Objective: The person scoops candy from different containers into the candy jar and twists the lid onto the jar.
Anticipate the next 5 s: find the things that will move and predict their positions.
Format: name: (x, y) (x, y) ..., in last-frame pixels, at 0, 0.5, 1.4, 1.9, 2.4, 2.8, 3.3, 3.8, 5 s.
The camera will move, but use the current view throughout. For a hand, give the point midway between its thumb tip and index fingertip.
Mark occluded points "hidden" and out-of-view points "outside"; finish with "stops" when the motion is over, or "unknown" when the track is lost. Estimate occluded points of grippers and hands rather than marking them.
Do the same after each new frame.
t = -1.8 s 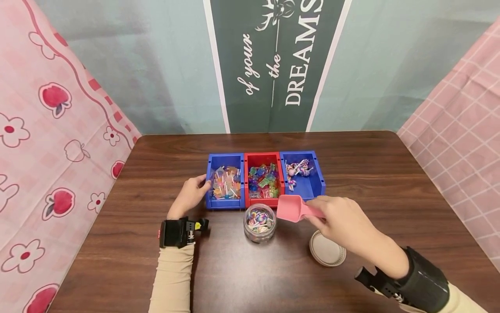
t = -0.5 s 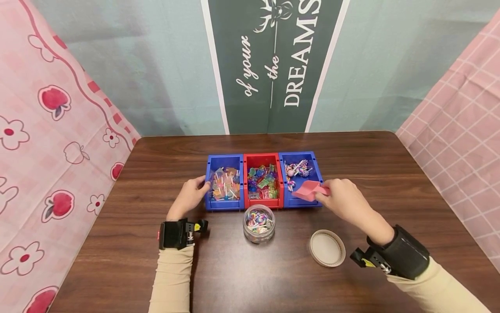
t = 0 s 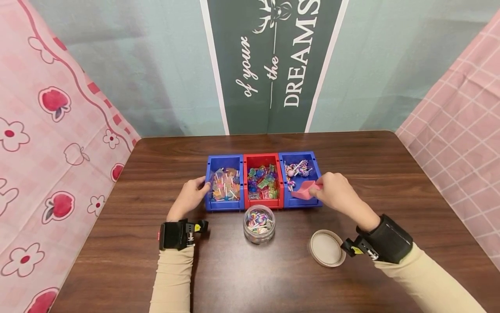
pink plastic scoop: (307, 190) (304, 189) (301, 189) (302, 187) (302, 187) (302, 186) (303, 187) (302, 189) (301, 182)
right hand: (326, 192) (317, 194) stops

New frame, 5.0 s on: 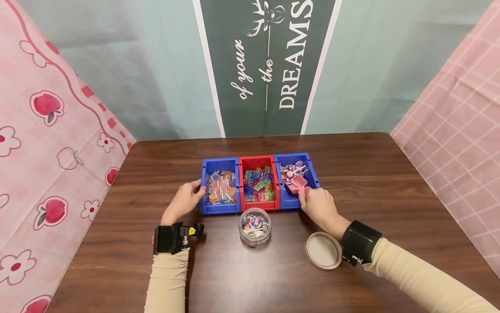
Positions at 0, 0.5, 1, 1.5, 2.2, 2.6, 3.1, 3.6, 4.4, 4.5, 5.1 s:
right hand: (311, 197) (313, 193) (309, 195) (308, 195) (308, 192) (310, 193) (312, 193) (315, 196) (319, 198) stops

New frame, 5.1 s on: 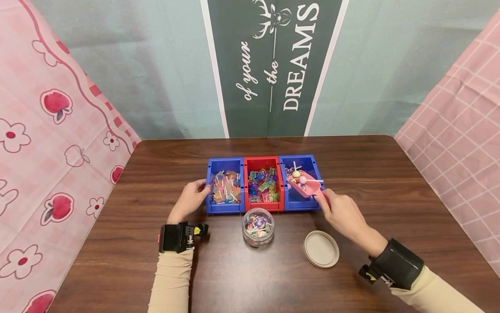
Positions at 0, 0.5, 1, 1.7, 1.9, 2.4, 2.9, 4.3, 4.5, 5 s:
pink plastic scoop: (307, 185) (299, 196) (288, 217) (282, 217) (279, 217) (276, 215) (279, 214) (302, 201) (311, 199) (313, 192)
scoopful of lollipops: (301, 179) (290, 190) (276, 215) (271, 220) (269, 220) (257, 222) (257, 222) hidden hidden hidden
right hand: (325, 200) (324, 211) (309, 225) (301, 223) (300, 224) (294, 221) (296, 218) (320, 204) (328, 201) (335, 195)

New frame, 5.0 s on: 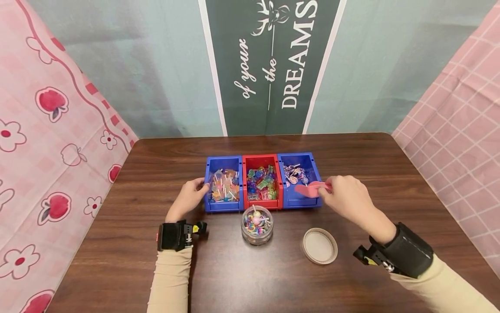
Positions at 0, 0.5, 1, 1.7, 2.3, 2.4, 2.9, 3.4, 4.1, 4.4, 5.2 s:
pink plastic scoop: (312, 190) (310, 190) (303, 190) (299, 187) (300, 184) (300, 184) (307, 190) (308, 193) (302, 182) stops
right hand: (334, 193) (326, 187) (318, 187) (317, 188) (316, 193) (315, 194) (323, 195) (323, 189) (317, 191) stops

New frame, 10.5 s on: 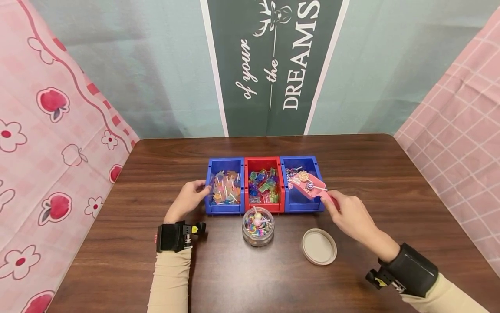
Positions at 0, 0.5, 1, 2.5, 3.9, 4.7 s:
pink plastic scoop: (309, 185) (299, 202) (288, 217) (279, 209) (314, 201) (304, 192)
scoopful of lollipops: (304, 181) (290, 199) (279, 215) (259, 225) hidden hidden
right hand: (329, 201) (323, 215) (311, 225) (297, 214) (337, 212) (323, 200)

